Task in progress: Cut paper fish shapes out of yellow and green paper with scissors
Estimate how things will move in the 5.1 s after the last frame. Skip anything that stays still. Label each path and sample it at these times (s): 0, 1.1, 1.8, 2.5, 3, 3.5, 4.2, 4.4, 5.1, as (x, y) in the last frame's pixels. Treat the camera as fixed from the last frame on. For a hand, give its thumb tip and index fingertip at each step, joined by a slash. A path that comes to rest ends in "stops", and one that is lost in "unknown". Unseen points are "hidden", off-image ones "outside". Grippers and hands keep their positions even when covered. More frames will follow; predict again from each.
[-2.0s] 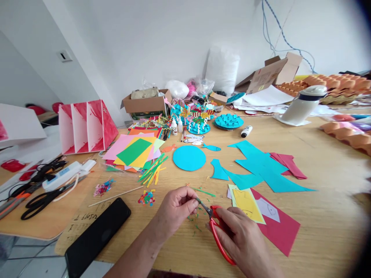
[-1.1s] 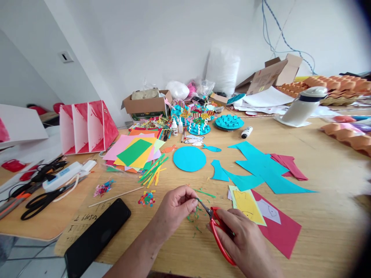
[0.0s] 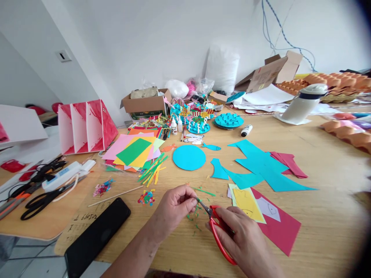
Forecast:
red-handled scissors: (216, 224) (225, 224) (210, 200) (214, 195) (218, 199) (214, 199) (214, 200) (212, 201) (216, 222)
small green paper piece: (197, 199) (174, 184) (195, 197) (198, 197) (199, 198) (199, 197) (199, 197) (199, 198) (196, 193)
left hand: (198, 201)/(196, 204) (176, 185)/(175, 187) (193, 199)/(195, 201) (196, 201)/(197, 203) (196, 200)/(195, 205) (196, 201)/(196, 208) (197, 202)/(196, 206) (200, 201)/(198, 205) (196, 195)/(195, 201)
right hand: (212, 219)/(215, 229) (213, 216)/(224, 232) (202, 197)/(200, 195) (197, 200)/(203, 196) (200, 200)/(205, 196) (198, 200)/(203, 198) (201, 199)/(203, 195) (202, 199)/(202, 196) (209, 217)/(216, 228)

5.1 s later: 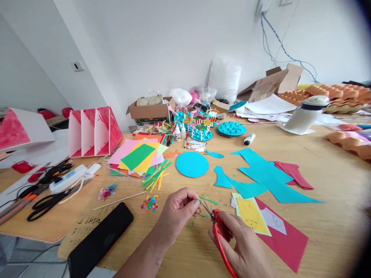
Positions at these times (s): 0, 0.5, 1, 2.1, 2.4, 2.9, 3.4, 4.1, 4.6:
red-handled scissors: (219, 231) (216, 228) (217, 227) (219, 231) (220, 233) (227, 233) (222, 232) (235, 229) (279, 239)
small green paper piece: (199, 201) (201, 203) (200, 201) (198, 204) (198, 204) (156, 193) (151, 201) hidden hidden
left hand: (200, 202)/(199, 208) (201, 205)/(201, 210) (201, 204)/(201, 209) (199, 203)/(198, 207) (199, 204)/(197, 206) (155, 194)/(157, 197) (147, 200)/(150, 205) (186, 212)/(196, 209) (220, 242)/(223, 244)
right hand: (213, 226)/(219, 238) (211, 222)/(211, 229) (211, 223)/(213, 226) (214, 226)/(218, 236) (215, 225)/(218, 236) (222, 229)/(223, 231) (219, 227)/(222, 233) (234, 226)/(234, 228) (263, 228)/(265, 225)

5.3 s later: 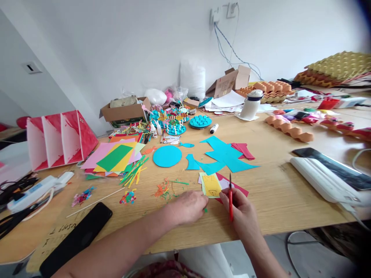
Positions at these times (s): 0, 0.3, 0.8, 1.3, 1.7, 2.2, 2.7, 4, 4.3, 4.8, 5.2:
red-handled scissors: (231, 199) (228, 199) (227, 199) (226, 200) (225, 203) (218, 188) (202, 184) (191, 202) stops
small green paper piece: hidden hidden hidden hidden (209, 203) (194, 185) (191, 186) (173, 181) (174, 185) stops
left hand: (202, 209)/(204, 210) (202, 209)/(204, 210) (201, 208)/(205, 210) (200, 208)/(204, 212) (202, 208)/(205, 212) (193, 188)/(191, 184) (190, 187)/(190, 185) (174, 182)/(174, 187) (175, 185)/(175, 189) stops
right hand: (219, 194)/(220, 195) (218, 195)/(219, 194) (218, 195)/(218, 195) (219, 194)/(219, 200) (217, 196)/(219, 201) (206, 187)/(208, 185) (197, 183)/(195, 185) (186, 196)/(190, 203) (183, 200)/(187, 205) stops

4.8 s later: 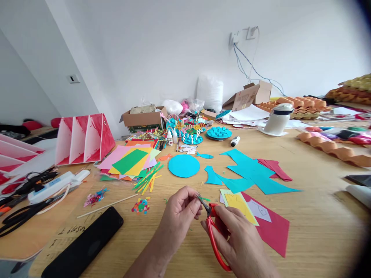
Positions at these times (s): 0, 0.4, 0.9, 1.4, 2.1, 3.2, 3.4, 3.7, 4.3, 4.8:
red-handled scissors: (214, 225) (216, 226) (217, 227) (216, 228) (215, 229) (200, 202) (196, 201) (196, 203) (210, 202) (208, 203)
small green paper piece: (199, 198) (201, 199) (199, 199) (198, 199) (198, 202) (190, 202) (191, 202) (192, 201) stops
left hand: (202, 200)/(201, 204) (202, 200)/(200, 206) (201, 200)/(198, 205) (201, 200)/(199, 205) (203, 203)/(200, 210) (188, 203)/(192, 207) (188, 204)/(193, 208) (189, 204)/(193, 209) (195, 202)/(194, 205) (192, 205)/(194, 210)
right hand: (207, 218)/(209, 223) (209, 221)/(210, 224) (210, 223)/(216, 232) (209, 221)/(216, 233) (210, 224)/(217, 235) (197, 202)/(195, 202) (196, 202)/(194, 204) (196, 202)/(196, 206) (193, 201)/(200, 200) (199, 203)/(199, 203)

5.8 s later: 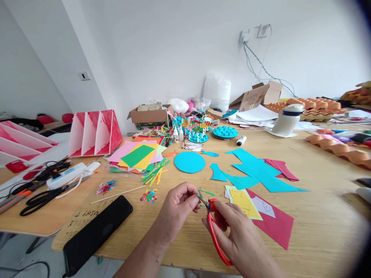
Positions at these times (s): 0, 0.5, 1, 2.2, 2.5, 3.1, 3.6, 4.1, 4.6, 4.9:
red-handled scissors: (214, 221) (215, 221) (216, 222) (213, 221) (213, 222) (215, 206) (206, 198) (209, 197) (209, 215) (204, 220)
small green paper piece: (199, 195) (198, 195) (198, 196) (197, 197) (196, 198) (195, 197) (195, 198) (195, 199) (188, 193) (189, 195)
left hand: (202, 195)/(200, 200) (203, 197)/(202, 203) (201, 198)/(199, 201) (201, 199)/(200, 204) (200, 200)/(198, 203) (196, 198)/(195, 200) (192, 199)/(195, 205) (193, 201)/(197, 203) (189, 194)/(187, 197) (191, 197)/(189, 200)
right hand: (208, 214)/(213, 223) (208, 215)/(213, 225) (208, 216)/(216, 227) (207, 216)/(213, 226) (208, 217)/(214, 226) (204, 208)/(205, 206) (198, 198)/(197, 196) (196, 200)/(199, 196) (202, 208)/(208, 219) (199, 214)/(204, 224)

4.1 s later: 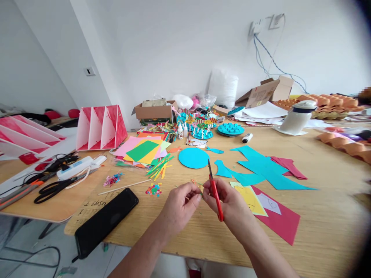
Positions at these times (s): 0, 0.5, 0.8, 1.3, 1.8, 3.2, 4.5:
red-handled scissors: (215, 192) (214, 208) (210, 213) (209, 212) (209, 212) (212, 211) (237, 207)
small green paper piece: (201, 193) (194, 187) (195, 189) (197, 189) (196, 190) (194, 190) (154, 187)
left hand: (199, 195)/(203, 197) (195, 187)/(193, 191) (198, 190)/(196, 193) (197, 190)/(198, 192) (197, 191)/(198, 195) (197, 192)/(195, 193) (149, 186)/(151, 191)
right hand: (202, 193)/(205, 191) (207, 202)/(214, 212) (205, 207)/(210, 217) (202, 206)/(208, 215) (202, 207)/(207, 213) (208, 205)/(213, 215) (233, 209)/(233, 208)

